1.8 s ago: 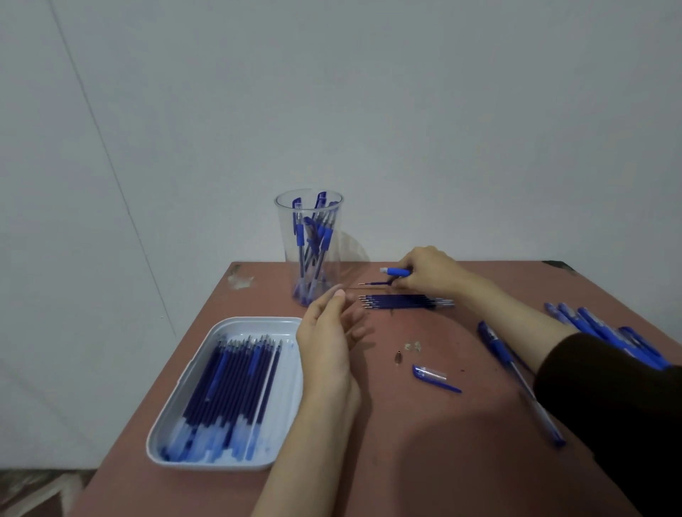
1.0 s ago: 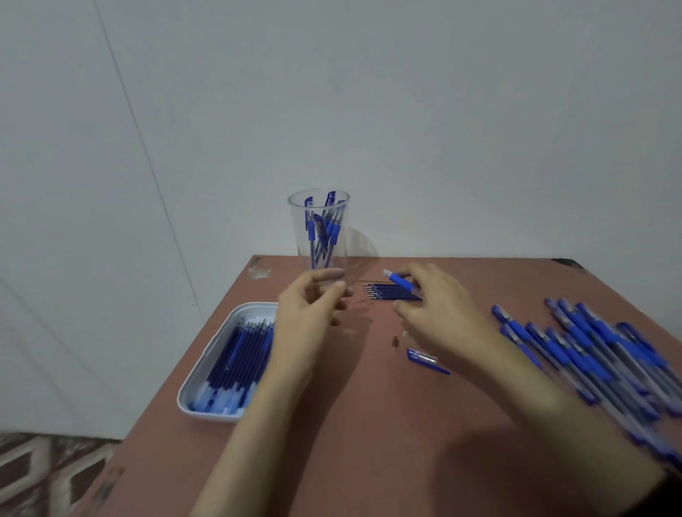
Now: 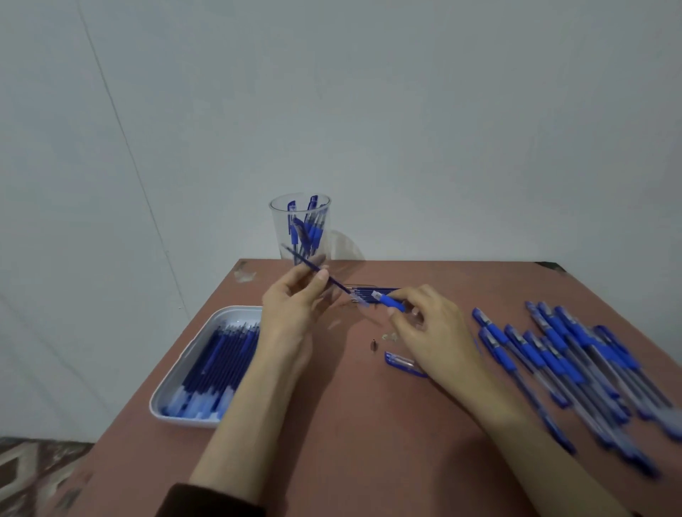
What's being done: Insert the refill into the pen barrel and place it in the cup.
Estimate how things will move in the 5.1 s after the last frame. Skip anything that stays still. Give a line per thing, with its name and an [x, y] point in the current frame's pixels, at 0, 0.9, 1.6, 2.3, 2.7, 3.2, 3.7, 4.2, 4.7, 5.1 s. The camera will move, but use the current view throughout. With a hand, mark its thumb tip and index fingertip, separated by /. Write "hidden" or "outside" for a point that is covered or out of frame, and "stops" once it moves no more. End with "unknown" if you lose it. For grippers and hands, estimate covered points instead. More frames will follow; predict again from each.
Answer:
clear pen barrel with blue grip: [405, 310] [404, 313] [422, 308] [419, 304] [411, 319] [400, 316] [394, 317] [398, 317] [395, 326] [403, 328]
small metal pen tip cone: [374, 345] [374, 345] [374, 345] [356, 295] [362, 298] [365, 295] [361, 286] [366, 279] [359, 285] [365, 282]
blue ink refill: [322, 273] [319, 281] [400, 261] hidden hidden hidden hidden hidden hidden hidden
left hand: [327, 274]/[329, 258] [318, 274]/[319, 267] [370, 316]/[378, 301] [356, 296]/[358, 287] [359, 295]/[362, 286] [363, 290]/[356, 269] [374, 286]/[379, 288] [363, 283]/[371, 280] [369, 290]/[380, 289] [374, 291]/[384, 282]
right hand: [390, 306]/[382, 296] [391, 313]/[379, 305] [405, 284]/[392, 277] [397, 299]/[389, 293] [385, 309]/[377, 303] [377, 309]/[367, 303] [374, 306]/[360, 296] [381, 300]/[366, 294] [376, 310]/[358, 308] [383, 304]/[366, 311]

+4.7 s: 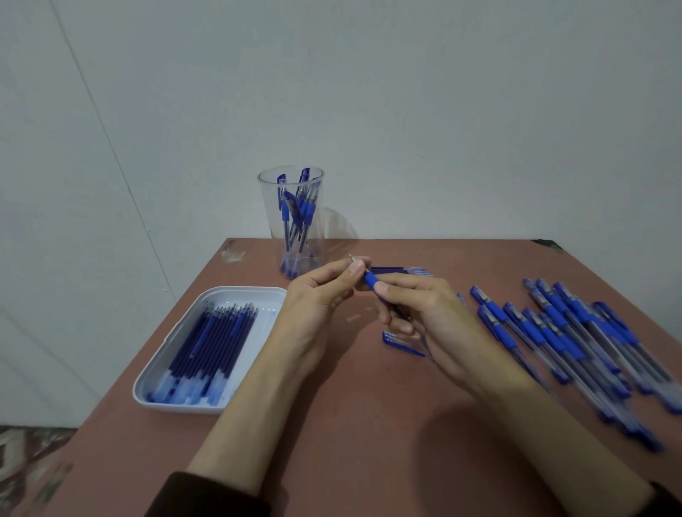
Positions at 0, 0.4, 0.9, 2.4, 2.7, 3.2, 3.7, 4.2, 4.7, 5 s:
clear pen barrel with blue grip: [394, 305] [403, 306] [428, 283] [429, 300] [423, 295] [367, 223] [294, 168] [292, 218] hidden hidden
blue pen cap: [402, 343] [402, 343] [374, 309] [399, 295] [383, 284] [358, 164] [291, 125] [289, 176] hidden hidden
small metal pen tip cone: [356, 262] [363, 259] [377, 274] hidden hidden hidden hidden hidden hidden hidden
left hand: [367, 267]/[379, 266] [373, 267]/[383, 259] [381, 312]/[377, 304] [386, 311]/[388, 277] [378, 293]/[384, 270] [306, 243]/[263, 196] [313, 241]/[271, 209] [313, 241]/[271, 211] [315, 253]/[295, 221] [386, 305]/[393, 285]
right hand: [374, 288]/[355, 286] [382, 282]/[363, 289] [405, 281]/[392, 274] [382, 290]/[420, 314] [373, 286]/[389, 290] [351, 179]/[353, 171] [289, 131]/[289, 129] [289, 167]/[284, 169] [384, 206]/[375, 201] [456, 286]/[472, 291]

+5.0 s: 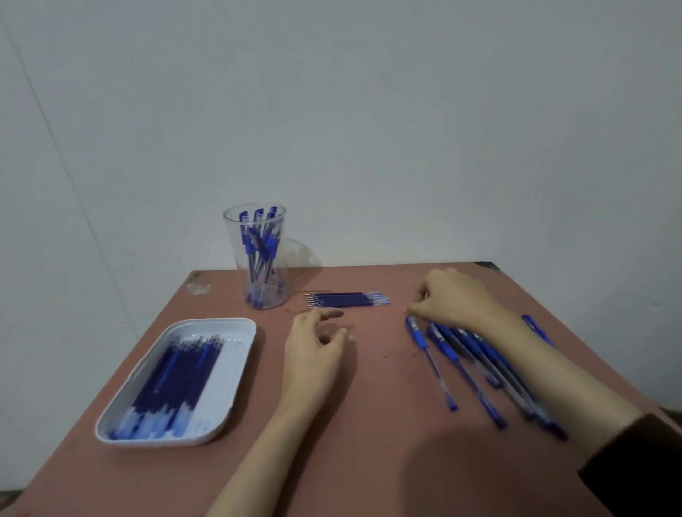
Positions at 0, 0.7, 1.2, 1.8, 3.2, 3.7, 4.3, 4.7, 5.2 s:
clear pen barrel with blue grip: [430, 362] [389, 318] [365, 320] [391, 304] [335, 341] [340, 343] [345, 324] [373, 309] [370, 314]
blue pen cap: [413, 327] [363, 302] [329, 312] [348, 349] hidden [339, 359] stops
small metal pen tip cone: hidden hidden hidden [362, 286] [304, 291] [309, 298] [308, 303] [313, 317] [320, 333]
left hand: [345, 329]/[349, 311] [325, 321]/[336, 303] [322, 315]/[330, 300] [343, 343]/[341, 344] [307, 292]/[333, 287] [308, 294]/[321, 290] [313, 306]/[307, 285] [325, 329]/[323, 309] [331, 338]/[329, 315]
right hand: [406, 309]/[421, 312] [376, 310]/[384, 310] [330, 310]/[328, 308] [376, 302]/[376, 293] [323, 310]/[300, 327] [320, 313]/[311, 332] [324, 314]/[324, 316] [350, 303]/[352, 299] [345, 308]/[349, 306]

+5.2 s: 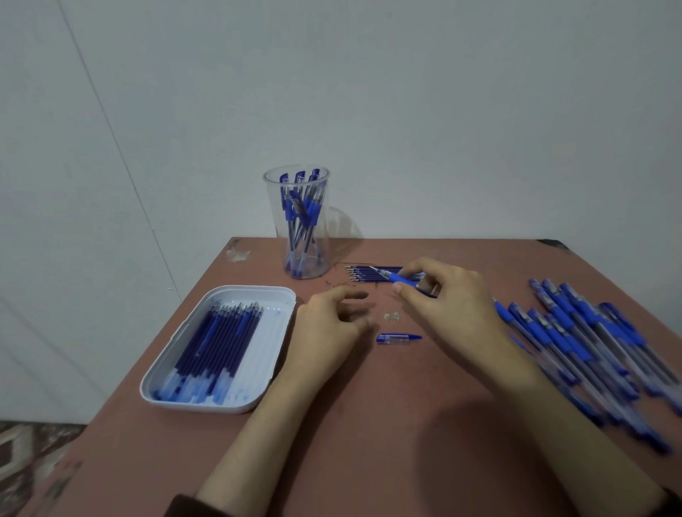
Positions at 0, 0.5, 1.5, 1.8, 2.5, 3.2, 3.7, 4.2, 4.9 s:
clear pen barrel with blue grip: [422, 290] [424, 285] [407, 281] [404, 279] [389, 310] [406, 295] [407, 295] [413, 285] [426, 286]
small metal pen tip cone: [364, 308] [370, 325] [370, 325] [370, 325] [370, 325] [370, 325] [370, 325] [370, 325] [360, 276]
blue ink refill: hidden [361, 272] [359, 286] hidden hidden hidden [370, 287] stops
blue ink refill: hidden hidden hidden hidden hidden [308, 260] [315, 266] [368, 249] hidden
left hand: [375, 314]/[373, 289] [340, 265]/[344, 259] [331, 251]/[329, 235] [340, 257]/[325, 230] [246, 326]/[235, 339] [305, 258]/[300, 244] [309, 261]/[302, 251] [368, 290]/[368, 264] [359, 278]/[362, 269]
right hand: [393, 282]/[396, 280] [409, 290]/[402, 283] [393, 286]/[386, 287] [394, 277]/[388, 278] [367, 307]/[363, 299] [389, 298]/[382, 296] [389, 295]/[378, 290] [388, 279]/[380, 273] [402, 284]/[390, 276]

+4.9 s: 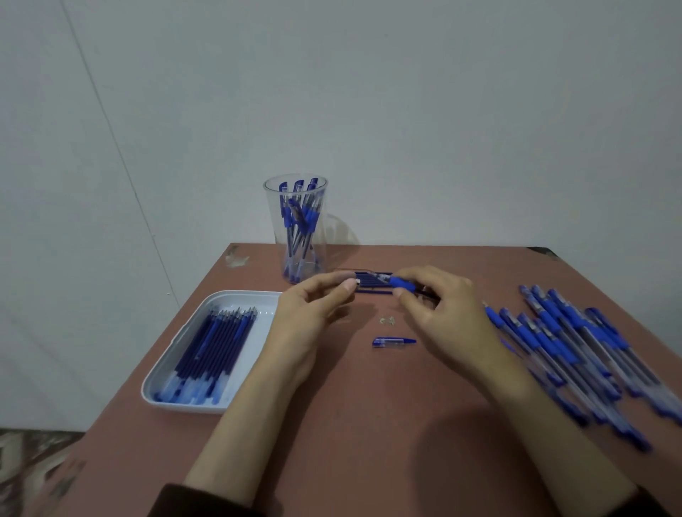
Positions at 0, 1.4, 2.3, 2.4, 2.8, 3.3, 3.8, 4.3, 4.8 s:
clear pen barrel with blue grip: [420, 291] [393, 300] [433, 295] [432, 294] [421, 294] [421, 294] [416, 303] [402, 305] [321, 141]
blue pen cap: [393, 342] [393, 342] [393, 341] [394, 343] [354, 296] [359, 296] [364, 306] [356, 297] [325, 82]
small metal pen tip cone: [357, 281] [360, 266] [408, 246] [406, 246] [374, 289] [378, 295] hidden hidden hidden
left hand: [355, 284]/[359, 274] [359, 266]/[368, 265] [404, 342]/[399, 315] [402, 346]/[399, 329] [365, 299]/[376, 282] [372, 304]/[373, 288] [380, 316]/[378, 285] [370, 306]/[366, 273] [321, 231]/[268, 187]
right hand: [397, 289]/[385, 282] [374, 285]/[363, 280] [416, 266]/[403, 267] [414, 265]/[403, 267] [398, 295]/[387, 292] [398, 296]/[388, 295] [388, 308]/[379, 289] [375, 304]/[358, 292] [320, 122]/[325, 111]

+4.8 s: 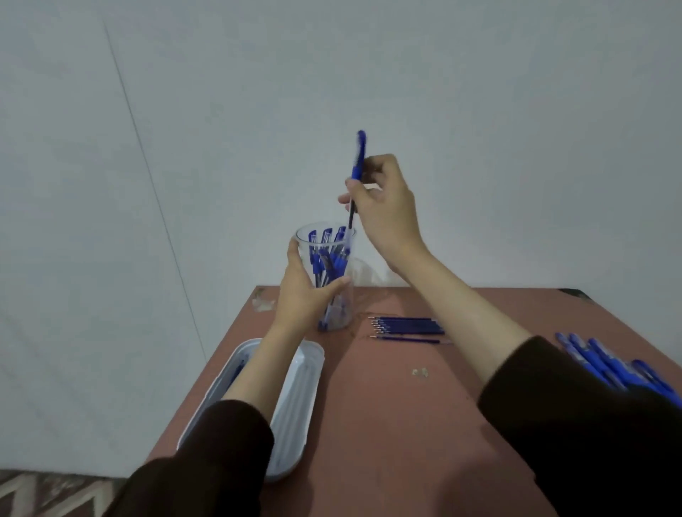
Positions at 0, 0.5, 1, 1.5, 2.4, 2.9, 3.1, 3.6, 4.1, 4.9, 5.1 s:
clear pen barrel with blue grip: [354, 197] [334, 188] [321, 178] [325, 260] hidden hidden hidden hidden hidden hidden hidden
blue pen cap: [360, 147] [324, 135] [321, 123] [322, 225] hidden hidden hidden hidden hidden hidden hidden
clear pen barrel with blue grip: [578, 432] [578, 432] [578, 432] [578, 432] [578, 432] [525, 403] [458, 360] [455, 368] [454, 372] [467, 351] [445, 354]
blue pen cap: [521, 381] [521, 381] [521, 381] [521, 381] [521, 381] [460, 367] [410, 354] [408, 362] [408, 366] [434, 399] [431, 399]
left hand: [350, 279]/[299, 235] [347, 276]/[300, 235] [347, 275]/[299, 234] [346, 276]/[299, 237] [431, 352]/[438, 329] [414, 349]/[422, 325] [388, 342]/[399, 319] [398, 353]/[407, 343] [399, 360]/[411, 349] [417, 383]/[421, 380] [409, 343]/[414, 334]
right hand: [353, 179]/[358, 170] [327, 163]/[331, 156] [318, 151]/[320, 140] [327, 231]/[312, 225] [484, 362]/[494, 355] [471, 377]/[489, 379] [421, 357]/[413, 356] [410, 358]/[397, 346] [411, 361]/[395, 350] [437, 345]/[433, 334] [419, 341]/[406, 346]

